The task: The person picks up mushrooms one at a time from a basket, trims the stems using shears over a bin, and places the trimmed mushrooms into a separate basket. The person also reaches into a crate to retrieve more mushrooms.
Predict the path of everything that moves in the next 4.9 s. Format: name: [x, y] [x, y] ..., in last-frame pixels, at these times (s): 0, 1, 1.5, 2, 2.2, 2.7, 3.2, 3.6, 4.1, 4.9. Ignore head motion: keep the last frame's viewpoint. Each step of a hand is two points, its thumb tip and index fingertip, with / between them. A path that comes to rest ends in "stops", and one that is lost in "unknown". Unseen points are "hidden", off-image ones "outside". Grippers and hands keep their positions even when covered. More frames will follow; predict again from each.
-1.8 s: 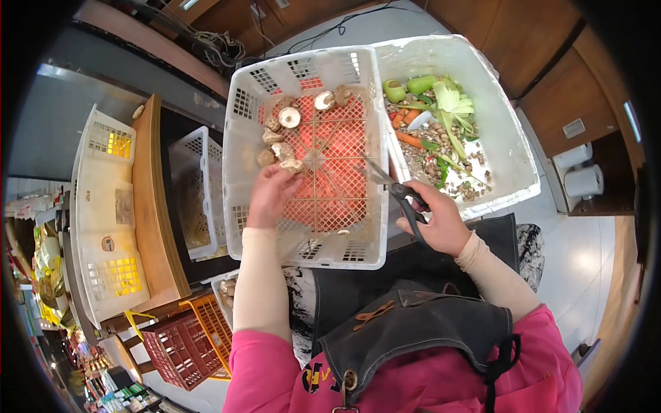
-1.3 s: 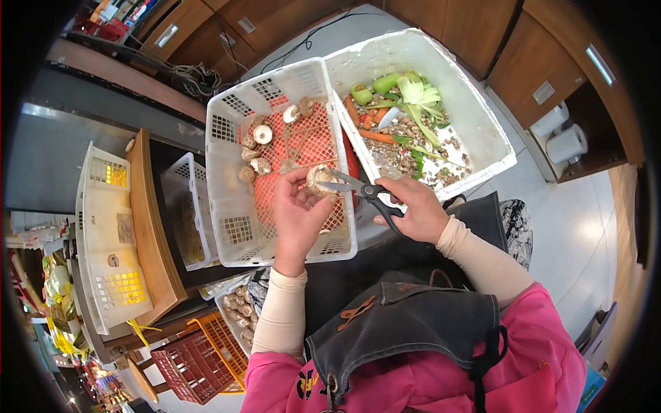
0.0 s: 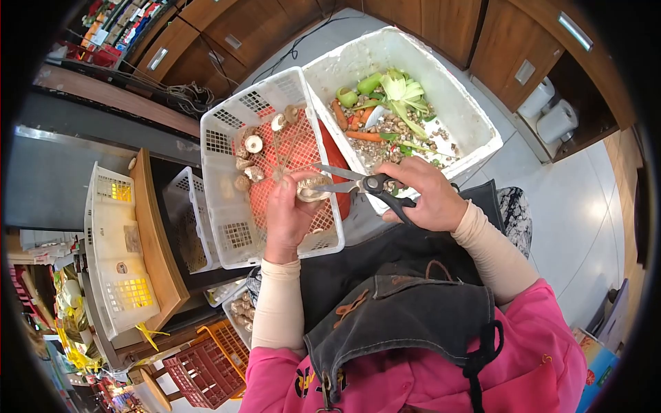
black-handled shears: [374, 185] [371, 194] [396, 169] [375, 167] [363, 170] [356, 167] [335, 181] [337, 194] [356, 194] [388, 179]
shiitake mushroom: [313, 188] [332, 192] [315, 192] [219, 283] hidden hidden hidden hidden hidden hidden
pale cracked-cap shiitake mushroom: [254, 173] [254, 173] [254, 173] [254, 173] [254, 173] [254, 173] [265, 169] [290, 181] [310, 176] [347, 153]
left hand: [281, 178]/[310, 174] [292, 178]/[333, 177] [328, 207]/[298, 170] [230, 284]/[208, 273] [226, 322]/[212, 313] [249, 176]/[247, 162] [254, 168]/[257, 166] [277, 185]/[279, 175] [305, 185]/[298, 174] [343, 156]/[336, 149]
right hand: [388, 218]/[380, 173] [381, 219]/[379, 192] [384, 184]/[388, 164] [367, 188]/[372, 169] [355, 190]/[360, 172] [350, 190]/[357, 166] [339, 208]/[341, 175] [351, 218]/[345, 184] [364, 221]/[370, 195] [389, 203]/[401, 187]

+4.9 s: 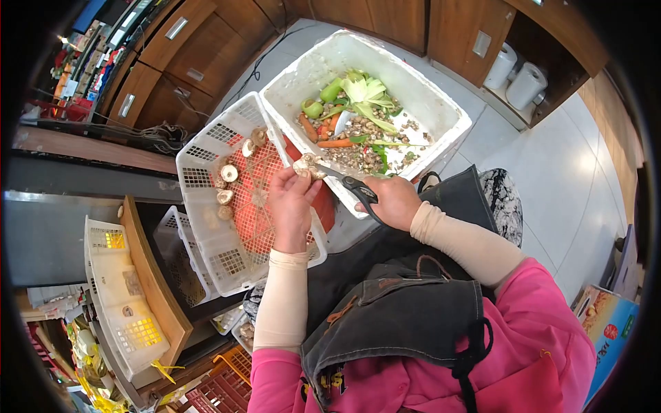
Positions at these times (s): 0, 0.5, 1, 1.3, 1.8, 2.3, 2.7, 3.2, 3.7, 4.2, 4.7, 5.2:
black-handled shears: [353, 185] [346, 185] [343, 189] [344, 191] [337, 198] [339, 188] [340, 186] [348, 182] [367, 137] [354, 143] [334, 194] [337, 196]
pale cracked-cap shiitake mushroom: [309, 167] [297, 163] [294, 168] [290, 170] [288, 174] [295, 161] [296, 165] [298, 163] [340, 180] [335, 193] [282, 207] [284, 206]
left hand: [304, 172]/[297, 167] [302, 176]/[286, 169] [302, 182]/[280, 174] [298, 184]/[274, 176] [303, 189]/[280, 181] [306, 173]/[285, 166] [307, 178]/[285, 172] [308, 176]/[285, 168] [339, 196]/[325, 174] [338, 216]/[322, 196] [284, 226]/[271, 206] [275, 223]/[270, 200]
right hand: [358, 207]/[368, 189] [351, 213]/[358, 192] [350, 218]/[358, 202] [351, 219]/[358, 202] [341, 225]/[345, 213] [342, 214]/[351, 210] [345, 216]/[352, 197] [347, 205]/[353, 195] [356, 172]/[356, 154] [359, 192]/[342, 164] [355, 219]/[341, 180] [362, 206]/[343, 179]

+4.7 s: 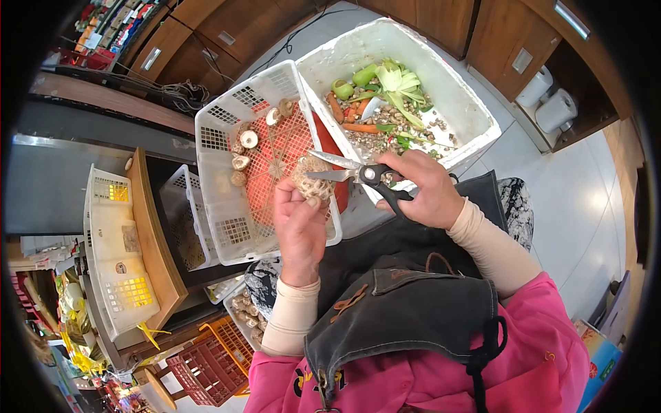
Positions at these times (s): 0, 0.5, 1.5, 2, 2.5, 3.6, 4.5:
black-handled shears: [370, 174] [371, 177] [374, 171] [389, 158] [388, 144] [358, 133] [363, 161]
pale cracked-cap shiitake mushroom: [313, 178] [316, 177] [318, 170] [305, 175] [213, 292] hidden hidden
brown shiitake mushroom: [238, 179] [238, 179] [238, 179] [238, 179] [238, 179] hidden [318, 141]
left hand: [312, 198]/[300, 175] [303, 193]/[301, 169] [310, 187]/[309, 159] [315, 195]/[295, 167] [223, 302]/[208, 291] [238, 174]/[235, 170] [306, 146]/[306, 129]
right hand: [386, 203]/[381, 161] [394, 192]/[382, 161] [385, 198]/[385, 160] [382, 182]/[386, 153] [384, 153]/[388, 159] [356, 140]/[360, 150] [374, 191]/[373, 155]

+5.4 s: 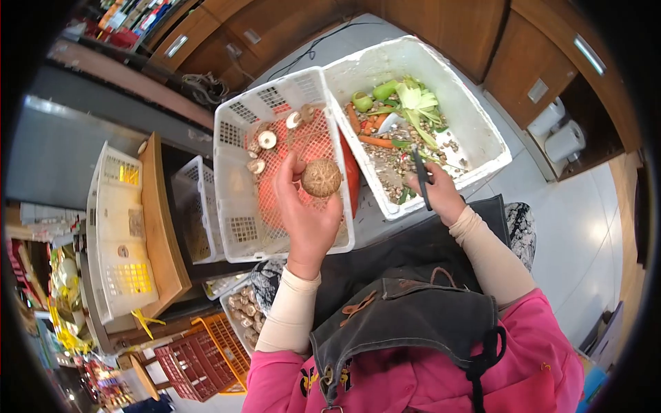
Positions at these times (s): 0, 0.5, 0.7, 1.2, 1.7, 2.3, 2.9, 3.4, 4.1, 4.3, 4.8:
black-handled shears: [418, 165] [401, 159] [393, 157] [380, 153] [350, 171] [360, 207] [382, 209] [419, 183] [395, 195] stops
shiitake mushroom: [256, 165] [256, 165] [256, 165] [261, 166] [268, 167] [304, 212] [335, 195] [360, 164] [347, 174] stops
left hand: [329, 191]/[292, 153] [238, 303]/[212, 290] [251, 229]/[234, 212] [256, 166]/[252, 164] [255, 164]/[267, 160] [280, 197]/[311, 205] [319, 167]/[344, 197] [351, 138]/[366, 167] [327, 149]/[355, 170] [321, 148]/[351, 168] [327, 152]/[357, 169]
right hand: [407, 178]/[415, 170] [391, 173]/[396, 170] [383, 172]/[389, 167] [372, 170]/[378, 161] [354, 203]/[357, 168] [378, 237]/[370, 199] [393, 238]/[391, 210] [417, 210]/[423, 193] [407, 227]/[409, 192] [403, 229]/[409, 197] [402, 226]/[409, 196]

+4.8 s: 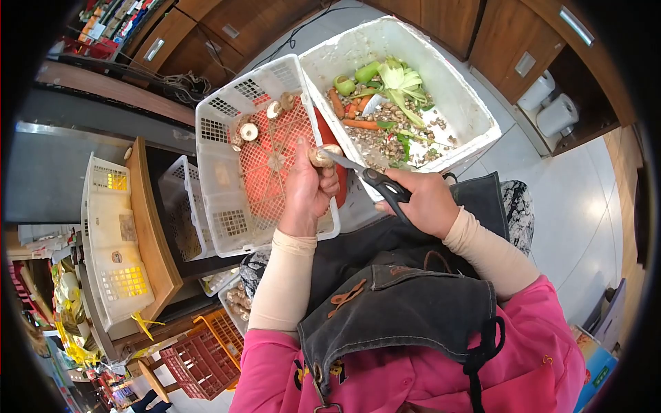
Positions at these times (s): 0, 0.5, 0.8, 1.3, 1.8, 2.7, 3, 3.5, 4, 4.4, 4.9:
black-handled shears: [372, 178] [373, 168] [373, 164] [376, 163] [377, 161] [401, 141] [387, 141] [358, 132] [349, 138] [338, 139] [369, 149]
shiitake mushroom: [324, 156] [304, 143] [305, 146] [313, 147] [314, 146] [277, 206] hidden hidden hidden hidden hidden
round shiitake mushroom with white underside: [248, 131] [248, 131] [248, 131] [248, 131] [248, 131] [248, 131] [248, 131] [248, 131] [255, 129] [294, 126] [333, 131]
left hand: [299, 138]/[332, 152] [299, 145]/[298, 137] [303, 149]/[299, 135] [310, 149]/[314, 139] [309, 148]/[314, 137] [267, 214]/[255, 203] [216, 311]/[208, 303] [241, 163]/[232, 151] [262, 133]/[243, 125] [299, 137]/[284, 114] [341, 144]/[331, 117]
right hand: [381, 208]/[387, 176] [381, 202]/[388, 157] [379, 199]/[388, 164] [383, 193]/[388, 161] [381, 192]/[388, 159] [389, 153]/[395, 152] [375, 155]/[382, 151] [351, 155]/[356, 146] [342, 162]/[353, 140] [350, 169]/[352, 128] [380, 173]/[384, 150]

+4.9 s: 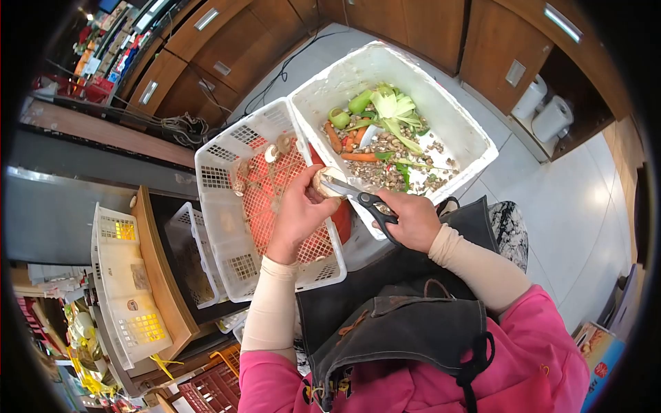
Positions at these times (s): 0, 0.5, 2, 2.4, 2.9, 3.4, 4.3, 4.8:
black-handled shears: [366, 199] [383, 196] [396, 178] [363, 191] [396, 154] [372, 137] [325, 172] [337, 185]
round shiitake mushroom with white underside: [329, 183] [326, 189] [308, 216] [360, 244] [244, 315] hidden hidden hidden
small brown shiitake mushroom: [239, 186] [239, 186] [239, 186] [239, 186] [239, 186] [239, 186] [272, 179] [297, 181]
left hand: [338, 198]/[326, 170] [307, 185]/[328, 194] [286, 215]/[312, 221] [348, 249]/[361, 244] [238, 322]/[247, 309] [239, 262]/[237, 263] [257, 177]/[271, 172] [280, 185]/[288, 171]
right hand: [378, 222]/[381, 199] [388, 232]/[392, 191] [396, 203]/[412, 180] [370, 231]/[359, 203] [403, 176]/[405, 154] [367, 152]/[376, 146] [335, 202]/[332, 164] [352, 209]/[346, 181]

